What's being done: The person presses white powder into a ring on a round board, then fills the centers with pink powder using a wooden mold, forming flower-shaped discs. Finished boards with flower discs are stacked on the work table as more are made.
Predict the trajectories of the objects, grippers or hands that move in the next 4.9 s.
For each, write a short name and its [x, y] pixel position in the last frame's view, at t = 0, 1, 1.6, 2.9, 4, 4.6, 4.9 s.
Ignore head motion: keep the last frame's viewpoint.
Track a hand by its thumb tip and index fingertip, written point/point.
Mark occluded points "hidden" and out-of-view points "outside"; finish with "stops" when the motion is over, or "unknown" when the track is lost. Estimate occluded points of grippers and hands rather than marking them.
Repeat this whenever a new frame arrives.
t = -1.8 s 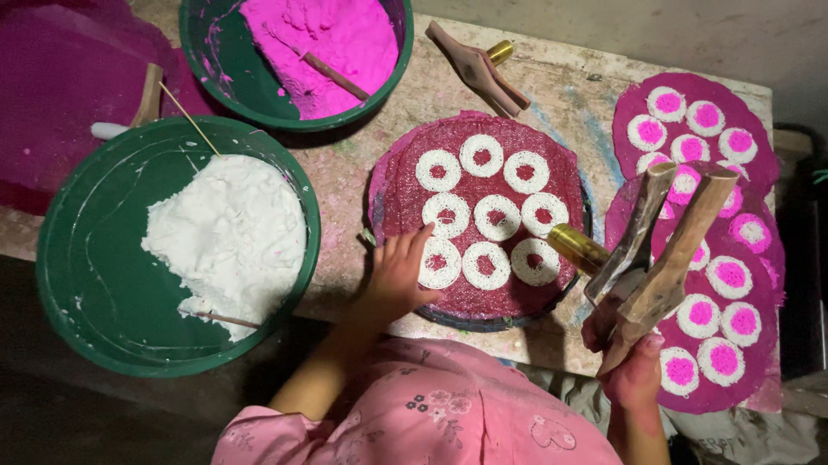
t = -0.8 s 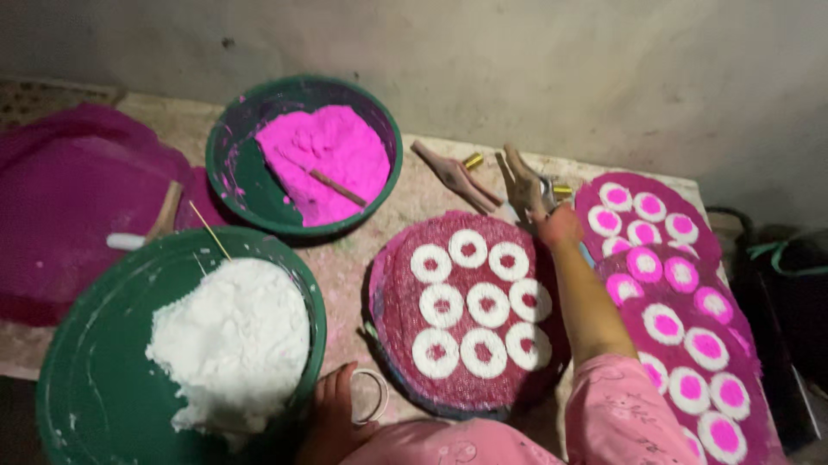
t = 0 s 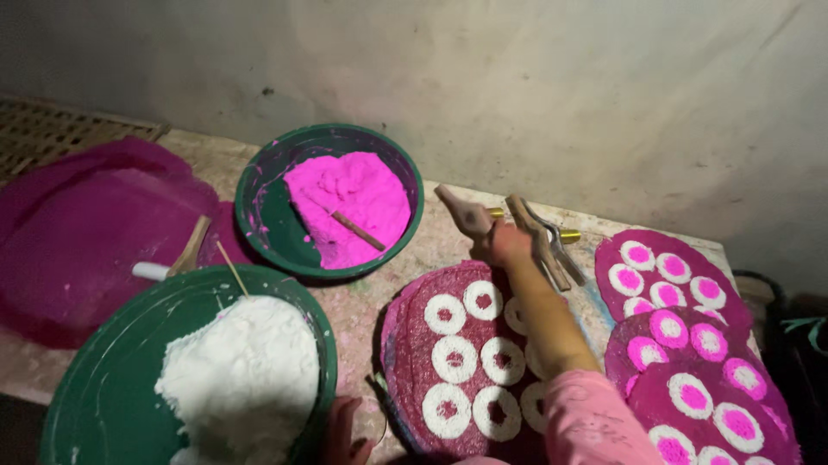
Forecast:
wooden press with white plunger and brass nozzle: [474, 220] hidden [250, 345] [261, 198] [317, 244] [279, 226] [271, 207]
wooden-handled knife: [344, 221] [344, 221] [344, 221] hidden [352, 219] [302, 234] [332, 218]
left hand: [377, 424]/[368, 384] outside [215, 373]/[253, 358] [274, 193]/[258, 176] [311, 252]/[300, 216] [285, 228]/[269, 205] [286, 213]/[252, 171]
right hand: [478, 235]/[498, 224] outside/[397, 446] [344, 252]/[306, 243] [329, 234]/[334, 235] [366, 224]/[353, 216] [326, 263]/[302, 232] [335, 241]/[327, 218]

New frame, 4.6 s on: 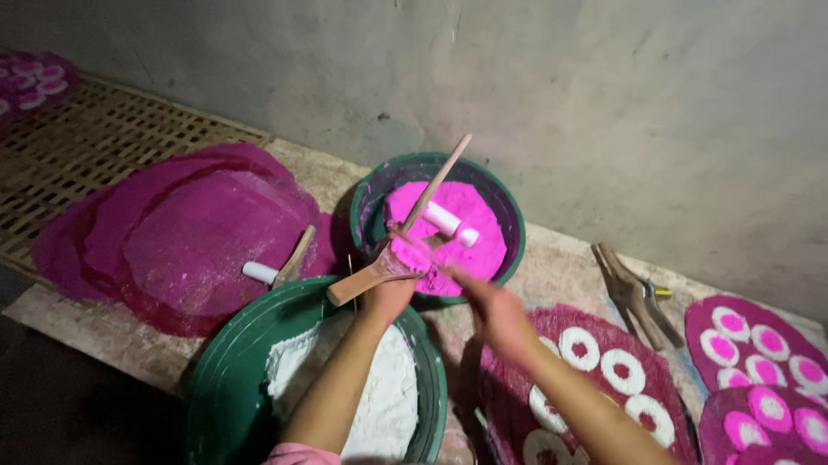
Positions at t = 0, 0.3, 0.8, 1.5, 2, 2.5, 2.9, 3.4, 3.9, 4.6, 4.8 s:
wooden press with white plunger and brass nozzle: [409, 254] [403, 235] [399, 242] [403, 281] [385, 239] [401, 211] [380, 216] [384, 225] [386, 224] [404, 262] [392, 264]
wooden-handled knife: [442, 267] [462, 253] [472, 254] [474, 273] [461, 235] [457, 235] [469, 245] [477, 259] stops
left hand: [419, 258]/[407, 234] [419, 243]/[399, 201] [410, 251]/[396, 204] [427, 297]/[422, 258] [412, 246]/[402, 222] [418, 217]/[394, 176] [405, 214]/[366, 178] [404, 221]/[379, 192] [405, 217]/[381, 190] [427, 259]/[407, 229] [415, 277]/[404, 242]
right hand: [471, 300]/[452, 267] [471, 278]/[462, 254] [482, 260]/[460, 251] [517, 280]/[510, 276] [491, 251]/[482, 244] [460, 252]/[453, 236] [477, 259]/[467, 241] [443, 344]/[440, 341] [445, 352]/[439, 341] [472, 239]/[469, 227] [483, 236]/[474, 229]

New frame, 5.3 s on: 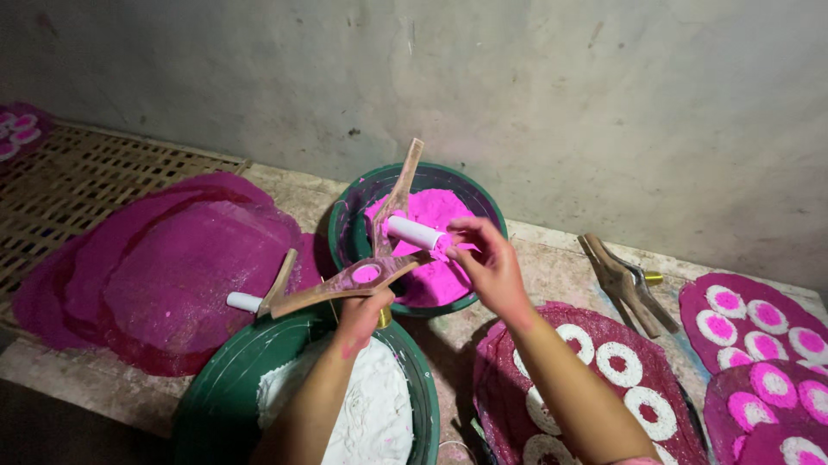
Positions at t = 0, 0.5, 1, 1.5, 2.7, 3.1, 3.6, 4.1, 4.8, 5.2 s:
wooden press with white plunger and brass nozzle: [367, 270] [329, 266] [501, 373] outside [624, 456] [620, 454] outside outside [633, 432] [613, 434]
dark red mesh sheet with nine discs: [589, 394] [589, 394] [589, 394] [589, 394] [589, 394] [589, 394] [594, 418] [583, 414] [591, 419] [591, 419]
round dark-rimmed board with pink mesh top: [585, 399] [585, 399] [585, 399] [585, 399] [585, 399] [585, 399] [590, 425] stops
left hand: [390, 290]/[389, 284] [359, 276]/[354, 263] [474, 425]/[496, 394] outside [522, 373]/[534, 370] [521, 367]/[533, 366] outside/[477, 427] [478, 417]/[461, 377] [525, 357]/[543, 356] [509, 354]/[527, 361]
right hand: [453, 249]/[453, 234] [445, 254]/[436, 249] [580, 326]/[514, 283] outside outside outside outside outside [685, 464]/outside outside

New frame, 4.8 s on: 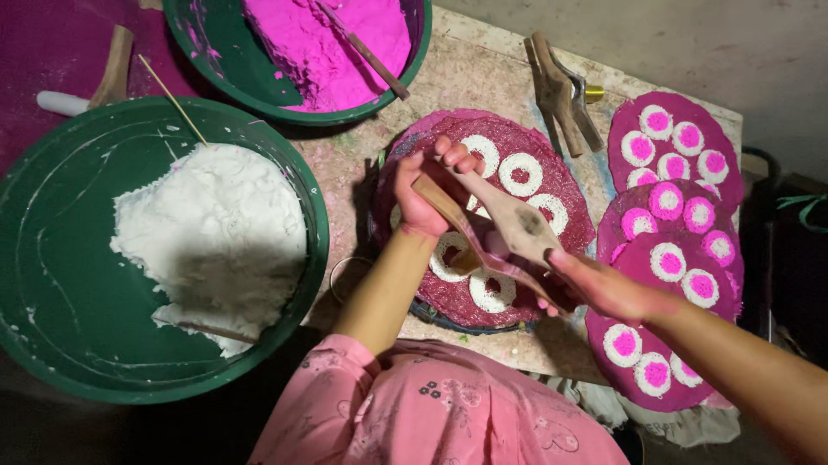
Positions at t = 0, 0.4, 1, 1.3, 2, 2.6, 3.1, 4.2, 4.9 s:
wooden press with white plunger and brass nozzle: [517, 229] [500, 233] [555, 270] [540, 274] [595, 247] [576, 231] [537, 209] [493, 159] [511, 121]
left hand: [417, 154]/[438, 153] [404, 154]/[424, 163] [470, 188]/[488, 189] [464, 185]/[481, 198] [525, 153]/[539, 163] [516, 137]/[528, 150] [464, 121]/[477, 137] [403, 79]/[424, 102] [444, 31]/[459, 53]
right hand: [557, 255]/[535, 291] [529, 262]/[526, 295] [590, 299]/[571, 333] [567, 304]/[563, 339] [619, 277]/[608, 309] [599, 261]/[579, 287] [560, 232]/[559, 261] [517, 185]/[516, 196] [534, 143]/[534, 147]

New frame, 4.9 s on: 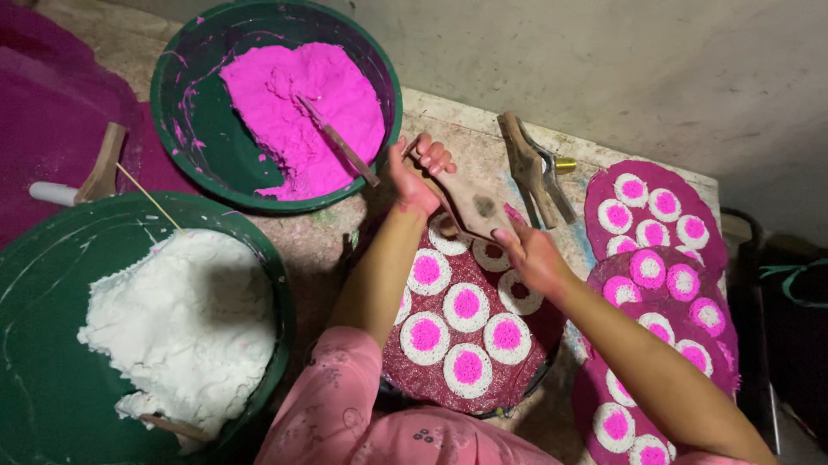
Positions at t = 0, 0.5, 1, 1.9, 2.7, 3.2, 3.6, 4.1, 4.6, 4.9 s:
wooden press with white plunger and brass nozzle: [475, 208] [491, 213] [518, 228] [552, 269] [563, 266] [625, 286] [624, 265] [443, 144] stops
left hand: [405, 131]/[420, 150] [416, 131]/[435, 148] [456, 149]/[470, 169] [495, 191]/[508, 212] [515, 224]/[536, 255] [499, 305]/[523, 271] [439, 316]/[465, 285] [239, 379]/[253, 361] [338, 323]/[355, 308] [382, 255]/[387, 235]
right hand: [499, 229]/[503, 228] [517, 235]/[517, 260] [542, 252]/[554, 249] [585, 301]/[593, 313] [596, 302]/[592, 318] [651, 333]/[616, 343] [626, 324]/[593, 324] [455, 159]/[475, 143] [483, 184]/[492, 154] [572, 317]/[578, 299]

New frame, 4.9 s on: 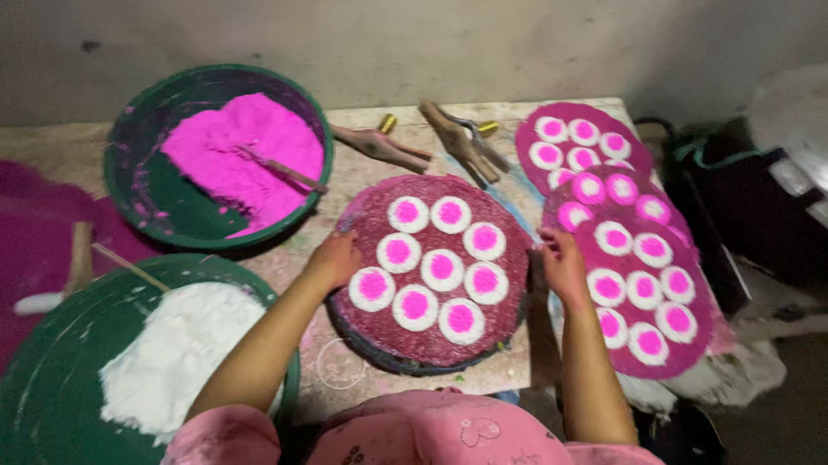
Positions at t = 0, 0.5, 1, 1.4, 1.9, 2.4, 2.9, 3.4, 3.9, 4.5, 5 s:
wooden press with white plunger and brass nozzle: [376, 145] [376, 145] [376, 145] [376, 145] [376, 145] [376, 145] [376, 145] [376, 145] [377, 142] [398, 123] [438, 220]
thin white ring: [342, 363] [342, 363] [342, 363] [342, 363] [342, 363] [342, 363] [342, 363] [342, 363] [339, 368] [337, 374] [387, 306]
dark red mesh sheet with nine discs: [436, 269] [437, 271] [437, 270] [464, 265] [603, 299] [647, 253] [590, 214] [581, 214] [567, 213] stops
left hand: [359, 248]/[358, 231] [369, 250]/[358, 252] [365, 255]/[361, 246] [380, 232]/[385, 221] [529, 234]/[537, 229] [586, 209]/[592, 200] [531, 197]/[530, 190] [524, 201]/[522, 193] [359, 358]/[352, 337] [348, 397]/[343, 390] [394, 330]/[375, 289]
right hand: [534, 239]/[534, 223] [517, 229]/[525, 224] [523, 232]/[529, 231] [562, 244]/[565, 241] [740, 316]/[739, 314] [769, 240]/[771, 238] [671, 157]/[672, 155] [620, 169]/[622, 164] [419, 167]/[421, 152] [409, 129]/[422, 118] [477, 254]/[473, 248]

